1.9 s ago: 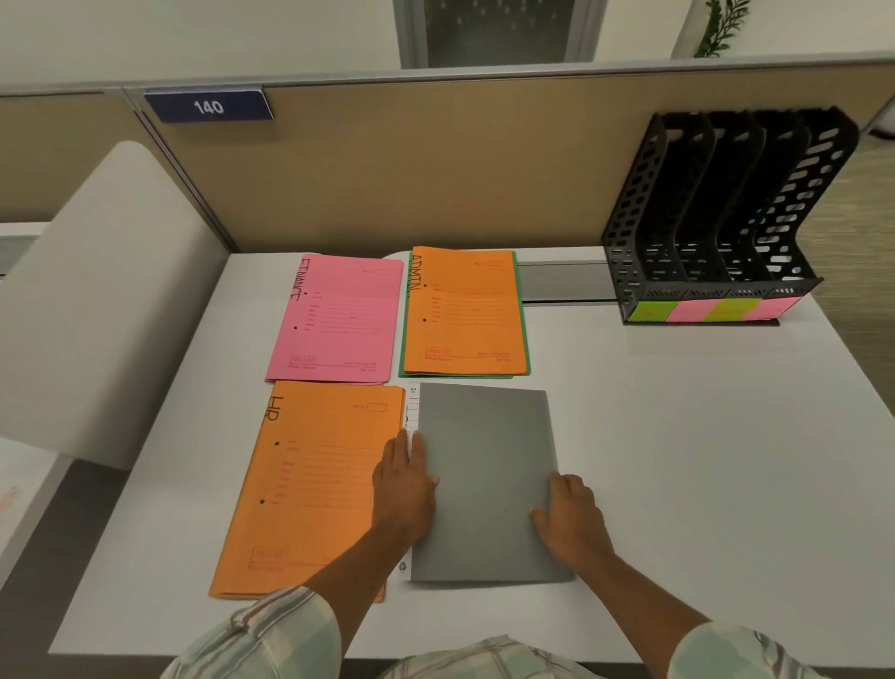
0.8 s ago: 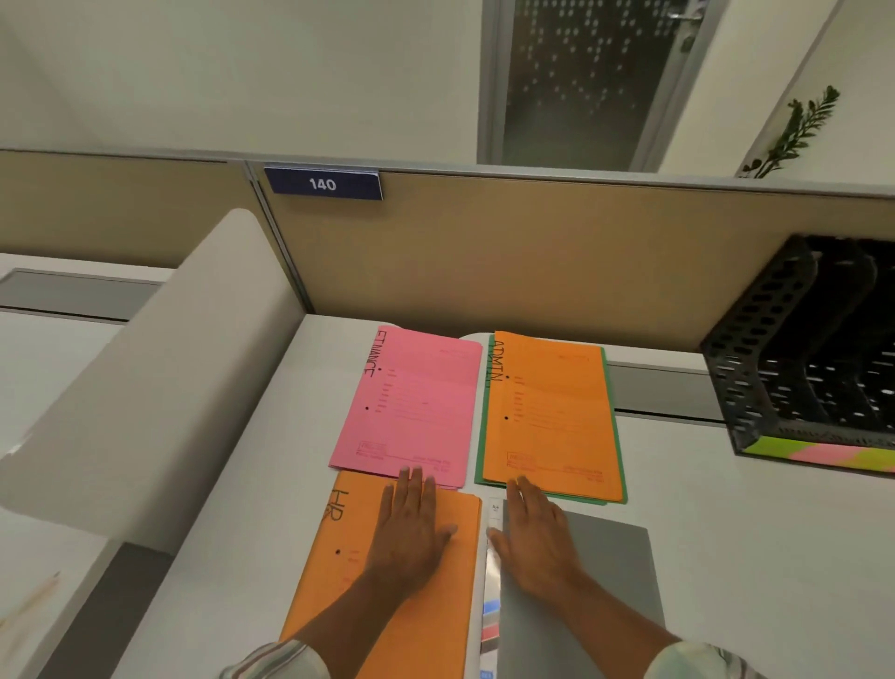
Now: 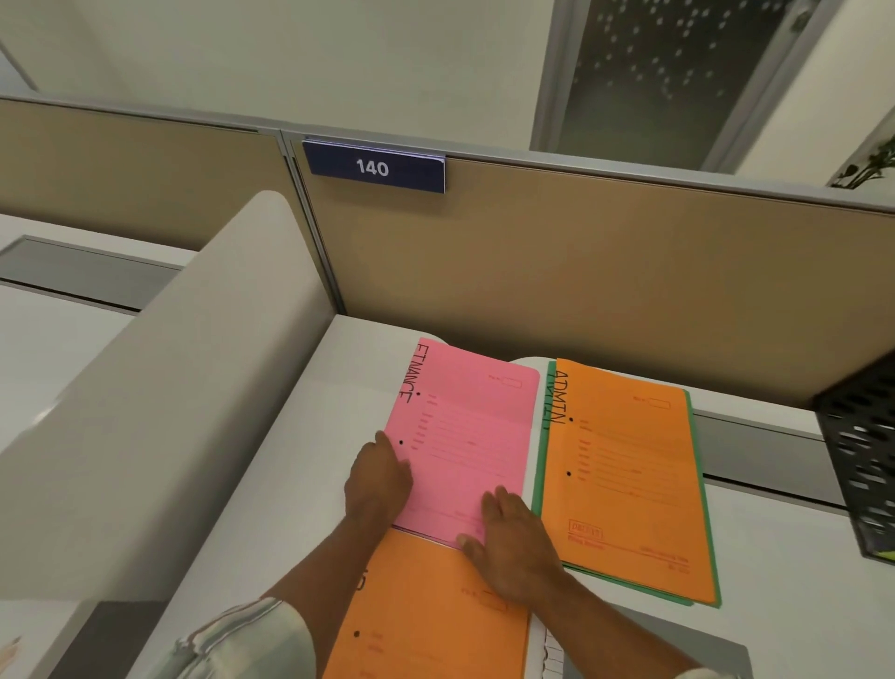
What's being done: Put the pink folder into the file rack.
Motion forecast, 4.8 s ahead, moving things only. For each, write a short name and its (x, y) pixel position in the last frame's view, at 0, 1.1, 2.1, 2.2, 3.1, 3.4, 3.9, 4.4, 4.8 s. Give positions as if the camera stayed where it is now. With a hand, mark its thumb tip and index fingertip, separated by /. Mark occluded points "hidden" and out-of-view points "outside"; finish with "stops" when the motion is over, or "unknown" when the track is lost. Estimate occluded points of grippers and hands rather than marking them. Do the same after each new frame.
pink FINANCE folder: (461, 437) (576, 419) outside outside outside outside outside outside outside
left hand: (404, 459)/(383, 445) (533, 483)/(558, 467) outside outside outside outside outside outside outside
right hand: (461, 532)/(488, 486) (595, 499)/(595, 451) outside outside outside outside outside outside outside

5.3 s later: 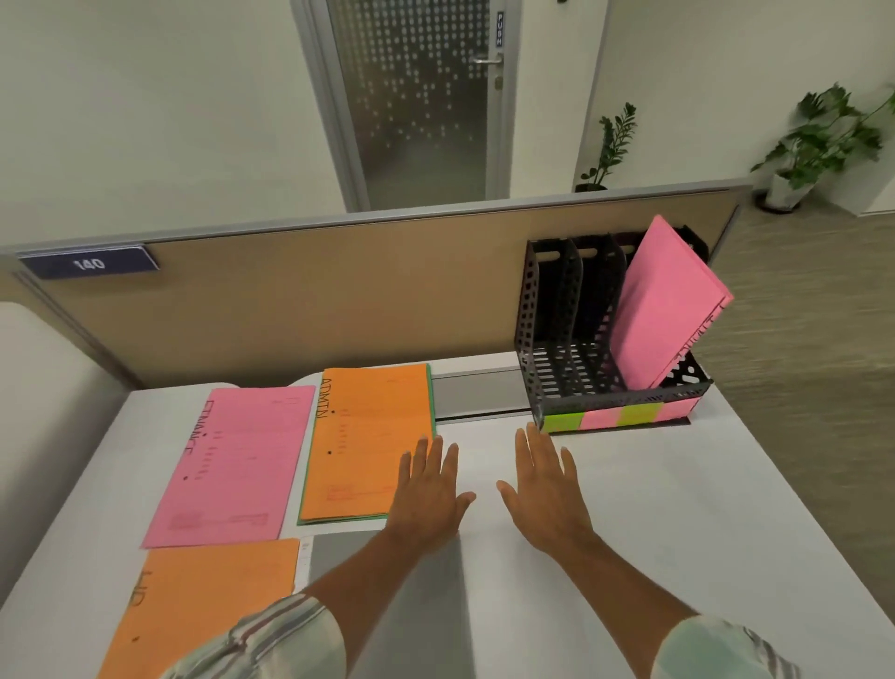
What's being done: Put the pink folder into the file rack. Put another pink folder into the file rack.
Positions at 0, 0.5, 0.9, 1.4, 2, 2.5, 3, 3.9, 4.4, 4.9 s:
pink FINANCE folder: (234, 462) (234, 462) (234, 462) (241, 458) (239, 417) (316, 373) (462, 337) (706, 262) (667, 253) (651, 293)
left hand: (464, 487)/(444, 442) (299, 506)/(281, 466) (211, 494)/(188, 465) (180, 470)/(175, 480) (183, 421)/(193, 417) (273, 422)/(285, 409) (464, 443)/(466, 421) (696, 376)/(683, 332) (687, 335)/(676, 317) (674, 358)/(676, 337)
right hand: (492, 482)/(515, 436) (316, 512)/(339, 460) (229, 513)/(249, 465) (232, 520)/(258, 480) (210, 447)/(227, 433) (260, 396)/(276, 384) (440, 346)/(496, 264) (748, 249)/(776, 210) (715, 279)/(732, 261) (688, 320)/(695, 302)

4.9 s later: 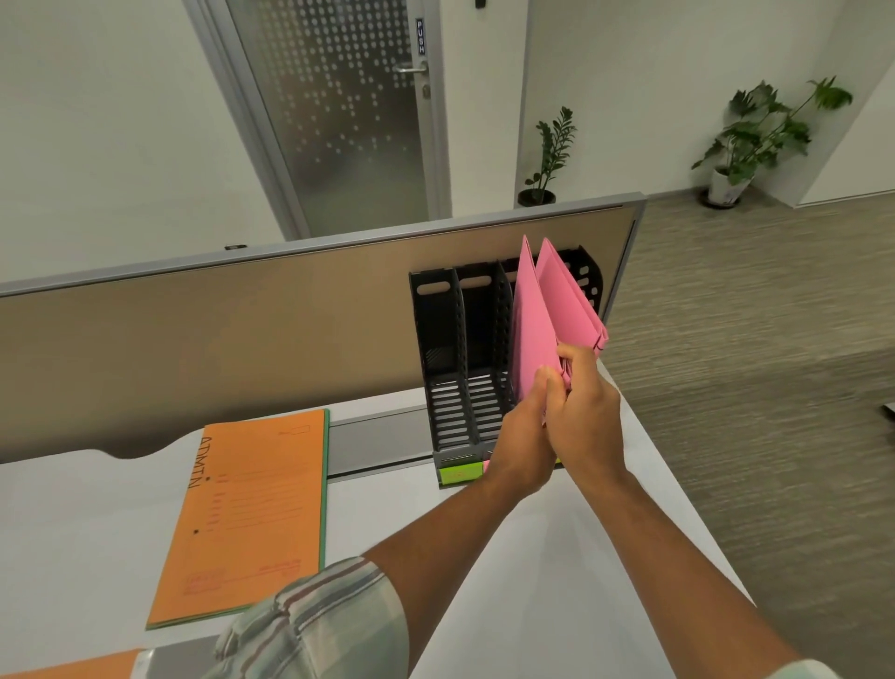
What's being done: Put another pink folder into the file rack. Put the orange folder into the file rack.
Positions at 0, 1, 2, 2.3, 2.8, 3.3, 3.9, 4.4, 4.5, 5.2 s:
pink FINANCE folder: (533, 329) (552, 340) stops
orange ADMIN folder: (248, 512) (248, 512) (248, 512) (246, 506) (263, 495) (271, 502) (256, 473) (338, 435) (365, 459) (712, 487)
green ADMIN folder: hidden hidden hidden hidden (196, 485) (276, 510) stops
left hand: (550, 409)/(555, 381) (445, 486)/(430, 428) (198, 572)/(178, 543) (184, 560)/(172, 554) (191, 524)/(187, 523) (203, 542)/(200, 533) (201, 518)/(211, 495) (291, 608)/(298, 568) (326, 634)/(332, 585) (590, 648)/(634, 583)
right hand: (553, 370)/(562, 347) (489, 463)/(532, 418) (240, 594)/(273, 537) (239, 598)/(277, 547) (244, 580)/(287, 539) (250, 605)/(289, 564) (221, 525)/(244, 506) (264, 474)/(279, 429) (317, 497)/(329, 456) (781, 538)/(894, 489)

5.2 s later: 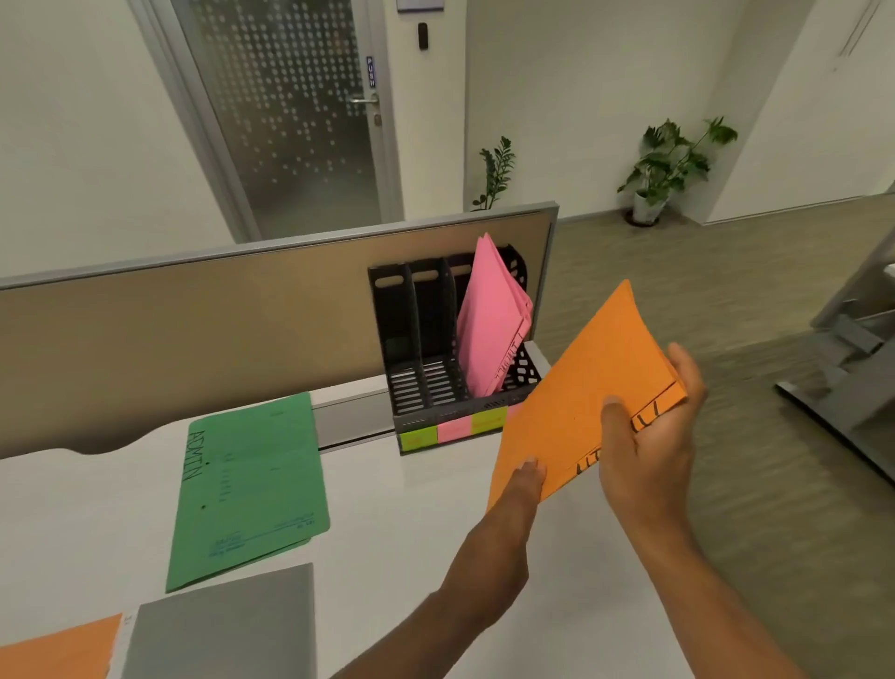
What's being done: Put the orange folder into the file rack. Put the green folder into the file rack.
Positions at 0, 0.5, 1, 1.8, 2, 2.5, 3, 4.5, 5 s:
orange ADMIN folder: (587, 392) (579, 275) (537, 256) (528, 286) stops
green ADMIN folder: (250, 487) (250, 487) (250, 487) (250, 487) (250, 487) (250, 487) (250, 487) (258, 426) (357, 358)
left hand: (516, 532)/(538, 463) (566, 378)/(567, 340) (550, 347)/(545, 339) (531, 409)/(518, 376) (507, 433)/(480, 397) (393, 508)/(362, 465) (243, 550)/(215, 511) (226, 482)/(232, 453) (357, 487)/(365, 463)
right hand: (614, 400)/(664, 354) (604, 282)/(632, 243) (554, 284)/(572, 252) (534, 373)/(548, 343) (525, 408)/(541, 378) (424, 491)/(442, 446) (277, 549)/(298, 499) (204, 460)/(264, 413) (281, 407)/(333, 335)

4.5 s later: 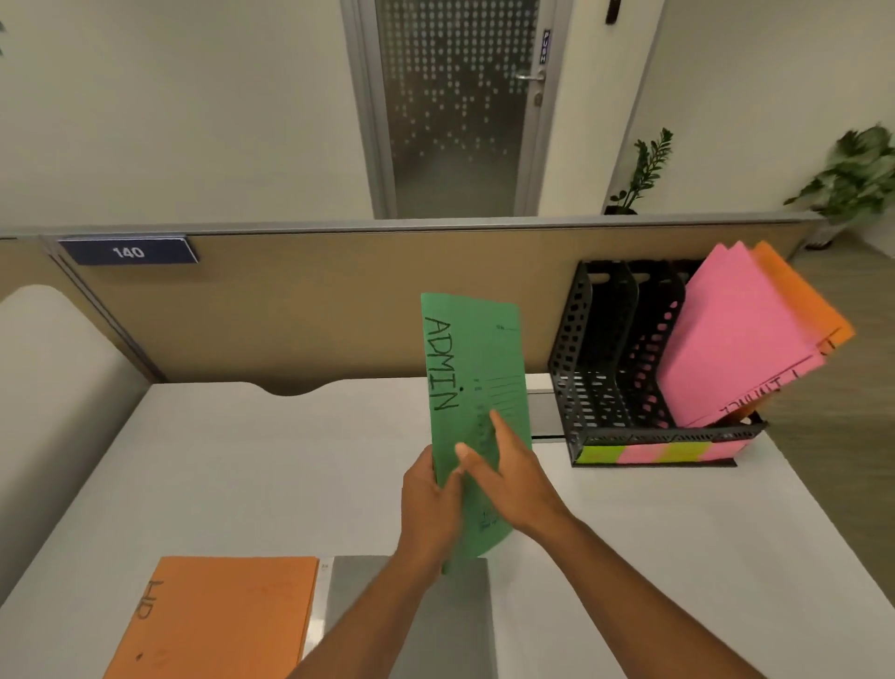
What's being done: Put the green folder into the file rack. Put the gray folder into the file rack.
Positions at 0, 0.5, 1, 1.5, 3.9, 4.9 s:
green ADMIN folder: (478, 413) (655, 371) outside outside (798, 292) (798, 292)
left hand: (463, 468)/(472, 440) (644, 521)/(678, 501) outside outside (745, 462)/(713, 430) (468, 644)/(445, 589)
right hand: (462, 444)/(497, 403) (676, 433)/(726, 354) outside outside (792, 443)/(819, 406) (534, 660)/(552, 596)

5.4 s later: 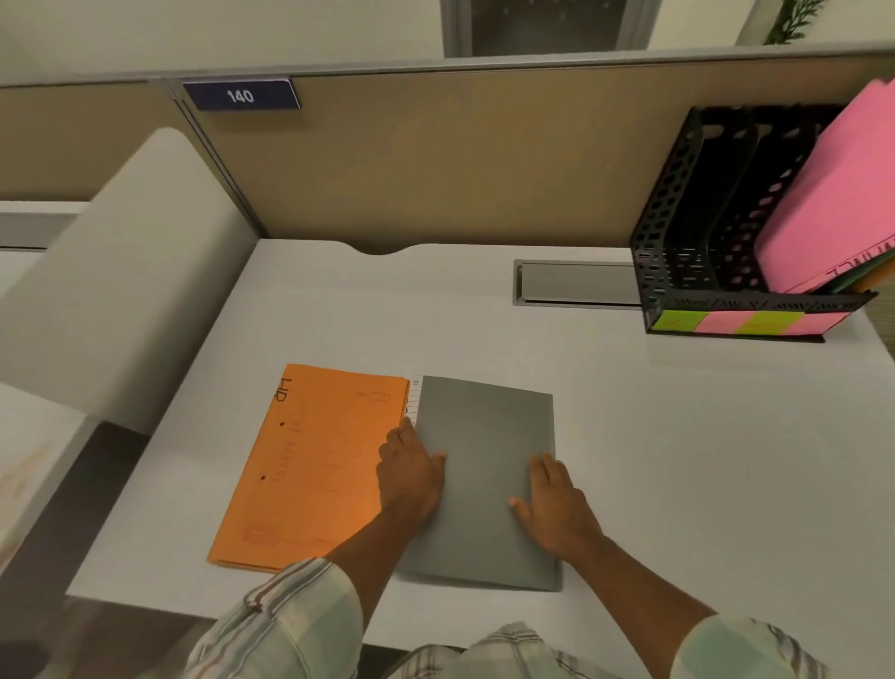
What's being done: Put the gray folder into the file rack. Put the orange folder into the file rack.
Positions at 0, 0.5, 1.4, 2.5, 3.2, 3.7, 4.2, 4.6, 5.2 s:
gray SPORTS folder: (482, 480) (480, 472) (632, 345) (867, 123) (769, 178) (758, 208) stops
left hand: (443, 453)/(404, 425) (451, 432)/(420, 425) (622, 325)/(607, 307) outside/(858, 178) (791, 233)/(794, 236) (758, 302)/(736, 259) (674, 377)/(648, 338) (562, 428)/(544, 386) (381, 448)/(366, 412)
right hand: (514, 497)/(536, 458) (507, 497)/(539, 458) (633, 312)/(664, 272) outside (810, 193)/(866, 150) (767, 265)/(825, 232) (689, 380)/(729, 348) (576, 431)/(609, 394) (401, 488)/(419, 441)

